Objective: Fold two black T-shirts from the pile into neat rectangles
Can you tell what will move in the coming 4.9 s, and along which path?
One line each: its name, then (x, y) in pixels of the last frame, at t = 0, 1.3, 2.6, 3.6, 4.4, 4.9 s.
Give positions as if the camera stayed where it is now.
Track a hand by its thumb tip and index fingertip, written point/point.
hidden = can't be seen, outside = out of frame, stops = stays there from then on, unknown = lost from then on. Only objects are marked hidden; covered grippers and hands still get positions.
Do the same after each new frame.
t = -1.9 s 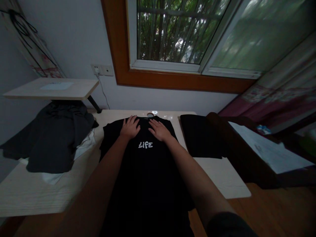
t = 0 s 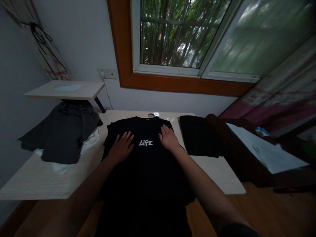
left hand: (133, 146)/(134, 137) (133, 146)/(133, 137) (107, 135)/(98, 125) (101, 122)/(99, 115) (111, 147)/(119, 136) (106, 150)/(112, 138)
right hand: (160, 134)/(162, 127) (161, 138)/(164, 129) (162, 134)/(163, 128) (162, 134)/(163, 128) (163, 134)/(162, 128) (136, 149)/(134, 142)

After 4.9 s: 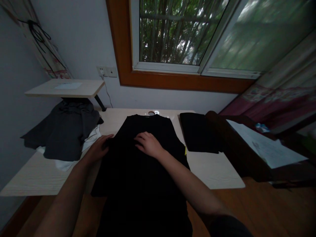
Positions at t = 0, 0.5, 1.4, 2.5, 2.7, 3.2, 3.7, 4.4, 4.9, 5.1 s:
left hand: (108, 147)/(113, 135) (107, 146)/(114, 137) (110, 146)/(115, 143) (110, 145)/(113, 143) (110, 145)/(112, 144) (110, 145)/(110, 144) (108, 147)/(111, 144) (108, 145)/(111, 145) (122, 139)/(125, 132) (134, 134)/(133, 126)
right hand: (137, 146)/(135, 139) (139, 138)/(136, 136) (133, 124)/(130, 122) (126, 123)/(126, 119) (118, 141)/(121, 139) (118, 146)/(119, 144) (120, 151)/(120, 149) (130, 155)/(125, 152) (162, 132)/(160, 126) (165, 132)/(166, 126)

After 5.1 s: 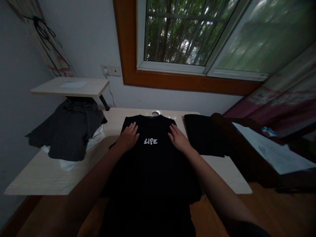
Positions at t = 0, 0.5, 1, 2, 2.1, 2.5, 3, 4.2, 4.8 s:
left hand: (138, 134)/(137, 127) (141, 134)/(139, 126) (138, 127)/(134, 120) (135, 125)/(137, 122) (135, 128)/(138, 124) (134, 144)/(135, 134) (127, 154)/(129, 142) (125, 156)/(126, 144) (125, 156)/(127, 144)
right hand: (169, 134)/(170, 127) (166, 134)/(169, 127) (165, 128)/(169, 122) (169, 131)/(168, 126) (169, 135)/(168, 128) (171, 142)/(170, 134) (172, 150)/(173, 139) (172, 151)/(174, 140) unknown

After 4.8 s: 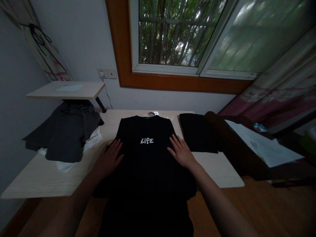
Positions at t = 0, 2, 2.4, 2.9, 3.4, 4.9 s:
black T-shirt with white LIFE print: (147, 159) (147, 159) (146, 157) (144, 150) (145, 149) (144, 144)
left hand: (122, 156)/(124, 144) (122, 122)/(124, 122) (120, 119)/(123, 119) (120, 115)/(122, 113) (121, 116)/(123, 115) (117, 128)/(117, 124)

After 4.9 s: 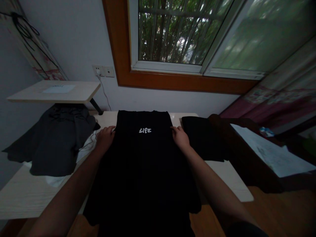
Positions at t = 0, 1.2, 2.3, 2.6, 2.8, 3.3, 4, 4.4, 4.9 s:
left hand: (114, 132)/(114, 128) (114, 126)/(115, 123) (134, 134)/(133, 126) (128, 141)/(129, 132) (125, 146)/(126, 137) (118, 156)/(120, 146) (113, 166)/(116, 154) (111, 168)/(114, 156) (101, 168)/(103, 159)
right hand: (173, 131)/(171, 128) (173, 128)/(171, 125) (150, 131)/(153, 125) (162, 139)/(164, 131) (167, 143)/(169, 135) (171, 151)/(174, 141) (174, 159)/(176, 147) (176, 165)/(178, 152) (190, 166)/(185, 160)

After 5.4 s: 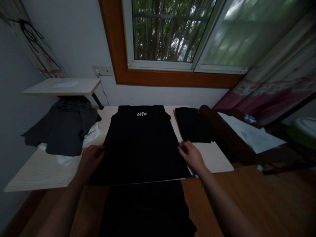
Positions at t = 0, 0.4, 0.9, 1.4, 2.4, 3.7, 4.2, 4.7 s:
left hand: (104, 152)/(104, 149) (102, 151)/(103, 147) (100, 151)/(103, 147) (108, 151)/(111, 144) (117, 124)/(118, 120) (115, 131)/(113, 124) (110, 142)/(111, 136) (115, 125)/(115, 122)
right hand: (180, 148)/(180, 148) (180, 149)/(180, 148) (181, 148)/(180, 147) (179, 147)/(174, 140) (164, 122)/(166, 118) (168, 129)/(169, 122) (174, 138)/(174, 132) (167, 123)/(167, 119)

